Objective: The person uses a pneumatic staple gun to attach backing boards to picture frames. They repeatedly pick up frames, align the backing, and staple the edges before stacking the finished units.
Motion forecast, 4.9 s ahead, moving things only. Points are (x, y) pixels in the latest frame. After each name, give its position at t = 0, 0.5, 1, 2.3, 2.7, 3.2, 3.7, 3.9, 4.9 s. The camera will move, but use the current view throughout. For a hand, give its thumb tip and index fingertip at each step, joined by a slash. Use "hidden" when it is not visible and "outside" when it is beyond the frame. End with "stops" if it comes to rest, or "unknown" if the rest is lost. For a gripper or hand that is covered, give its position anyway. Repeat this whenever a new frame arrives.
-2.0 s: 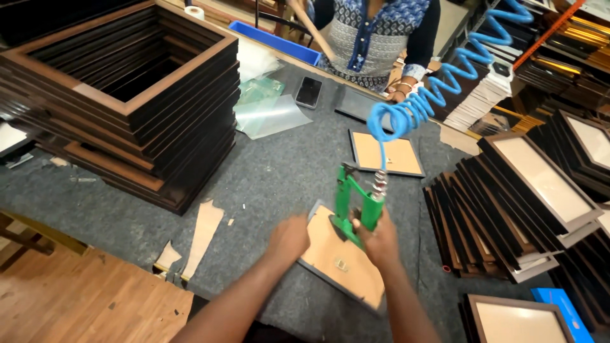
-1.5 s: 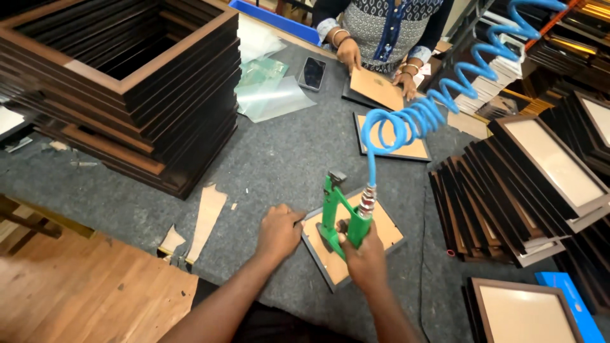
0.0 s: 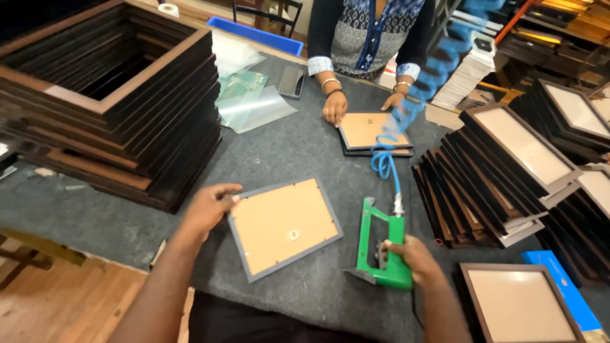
green pneumatic staple gun: (383, 248) (381, 256) (390, 248) (375, 243) (377, 239) (381, 240) (384, 259) (390, 280) (316, 219)
picture frame with tan backing: (285, 228) (325, 215) (501, 281) (507, 293) stops
picture frame with tan backing: (374, 131) (374, 131) (374, 131) (363, 125) (361, 125) (347, 143) (301, 183) (296, 209) (318, 242)
left hand: (230, 202)/(234, 193) (265, 200)/(263, 183) (348, 243)/(349, 224) (336, 147)/(334, 146) (344, 143)/(332, 143) (312, 158)/(314, 163) (249, 204)/(253, 207) (240, 219)/(243, 221) (266, 233)/(271, 221)
right hand: (383, 244)/(379, 237) (378, 247)/(367, 251) (534, 321)/(520, 306) (388, 254)/(394, 255) (393, 255)/(393, 256) (381, 253)/(394, 253) (384, 263)/(382, 269) (389, 282)/(383, 281) (331, 237)/(336, 223)

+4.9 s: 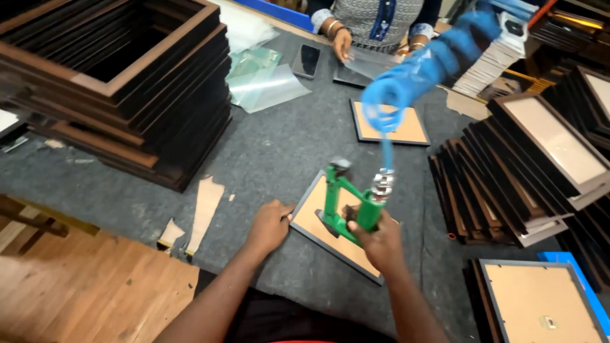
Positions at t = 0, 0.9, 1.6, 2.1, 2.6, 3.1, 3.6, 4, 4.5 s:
green pneumatic staple gun: (351, 205) (358, 187) (366, 189) (328, 210) (340, 195) (364, 163) (379, 189) (337, 198) (313, 196)
picture frame with tan backing: (343, 229) (343, 229) (341, 218) (329, 218) (325, 221) (334, 218) (324, 207) (326, 224) (332, 230)
left hand: (290, 216)/(294, 206) (302, 203)/(301, 193) (301, 213)/(301, 194) (281, 215)/(280, 204) (287, 209)/(289, 203) (315, 195)/(320, 183) (298, 210)/(300, 188) (280, 210)/(274, 191) (282, 214)/(289, 208)
right hand: (356, 224)/(361, 211) (357, 205)/(363, 190) (358, 209)/(367, 194) (332, 228)/(341, 211) (338, 214)/(344, 200) (365, 180)/(372, 170) (372, 206)/(380, 194) (343, 215)/(349, 201) (322, 213)/(327, 200)

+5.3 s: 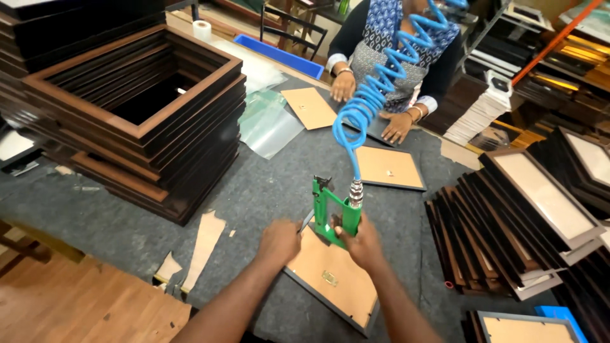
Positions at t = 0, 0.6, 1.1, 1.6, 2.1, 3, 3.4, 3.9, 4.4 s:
green pneumatic staple gun: (335, 213) (331, 249) (319, 241) (357, 198) (387, 231) (488, 266) stops
picture frame with tan backing: (335, 274) (331, 266) (332, 264) (332, 266) (316, 254) (367, 231) outside outside outside
left hand: (302, 235)/(303, 224) (283, 256)/(285, 244) (288, 251)/(289, 238) (312, 236)/(314, 229) (291, 226)/(288, 226) (313, 234)/(317, 222) (396, 293)/(409, 296) (314, 278)/(320, 266) (296, 298)/(303, 292)
right hand: (337, 230)/(344, 219) (338, 268)/(346, 255) (332, 257)/(336, 242) (358, 222)/(366, 211) (383, 242)/(392, 227) (411, 283)/(383, 286) outside outside outside

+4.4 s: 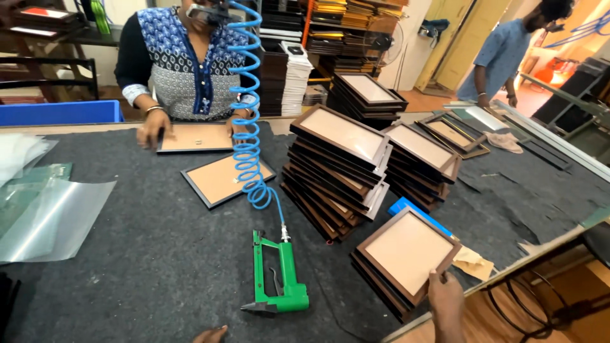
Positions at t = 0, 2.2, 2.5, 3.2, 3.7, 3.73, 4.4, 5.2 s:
green pneumatic staple gun: (277, 276) hidden outside outside outside outside outside outside
picture frame with tan backing: (408, 251) (361, 275) stops
picture frame with tan backing: (228, 177) (203, 301) outside outside outside outside (200, 339) (210, 331)
left hand: (222, 342)/(226, 331) (128, 323)/(122, 326) outside outside (160, 329)/(145, 315) (162, 328)/(148, 314) outside/(147, 324) outside/(150, 339)

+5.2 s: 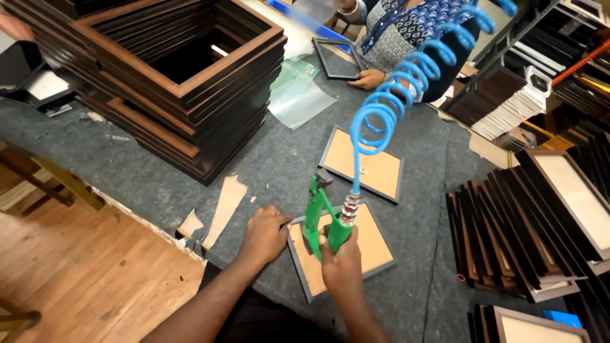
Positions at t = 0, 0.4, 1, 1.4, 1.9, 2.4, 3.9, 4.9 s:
green pneumatic staple gun: (326, 221) (382, 225) (381, 202) (369, 238) (334, 217) (368, 217) (356, 228) (410, 222)
picture frame with tan backing: (341, 248) (338, 249) (337, 253) (339, 268) (347, 270) (346, 266) (355, 254) (350, 252)
left hand: (289, 228)/(292, 220) (312, 219)/(315, 210) (323, 213)/(329, 206) (315, 270)/(308, 236) (299, 230)/(302, 223) (315, 218)/(315, 203) (304, 230)/(310, 223) (327, 218)/(330, 214)
right hand: (323, 238)/(335, 229) (374, 241)/(386, 228) (368, 219)/(379, 208) (366, 248)/(376, 235) (334, 233)/(345, 219) (364, 231)/(375, 219) (348, 244)/(359, 230) (394, 231)/(407, 218)

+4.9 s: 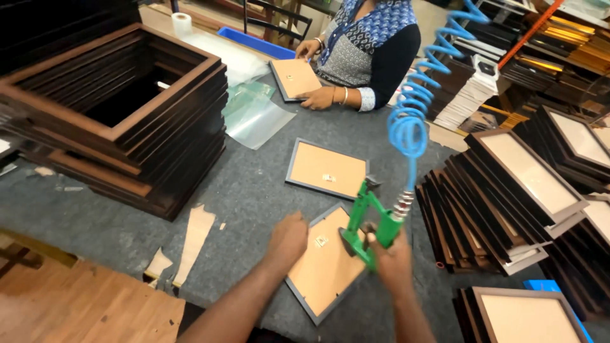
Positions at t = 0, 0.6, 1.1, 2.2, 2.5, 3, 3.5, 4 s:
green pneumatic staple gun: (372, 225) (390, 248) (437, 229) (437, 229) (437, 229) (403, 241) (418, 290) (309, 261)
picture frame with tan backing: (326, 263) (290, 262) (412, 295) (541, 313) (545, 315) (535, 315) stops
picture frame with tan backing: (295, 79) (295, 79) (295, 79) (295, 79) (331, 167) (312, 176) (303, 251) (329, 269)
left hand: (304, 231)/(306, 227) (269, 229)/(266, 217) (347, 279)/(367, 267) (309, 238)/(315, 223) (295, 182)/(294, 172) (276, 178)/(270, 183) (255, 245)/(250, 243) (267, 262)/(272, 249)
right hand: (369, 234)/(379, 219) (390, 243)/(396, 241) (442, 301)/(405, 289) outside/(549, 338) outside/(539, 328) (391, 247)/(403, 249) (411, 297)/(413, 287) (326, 272)/(332, 251)

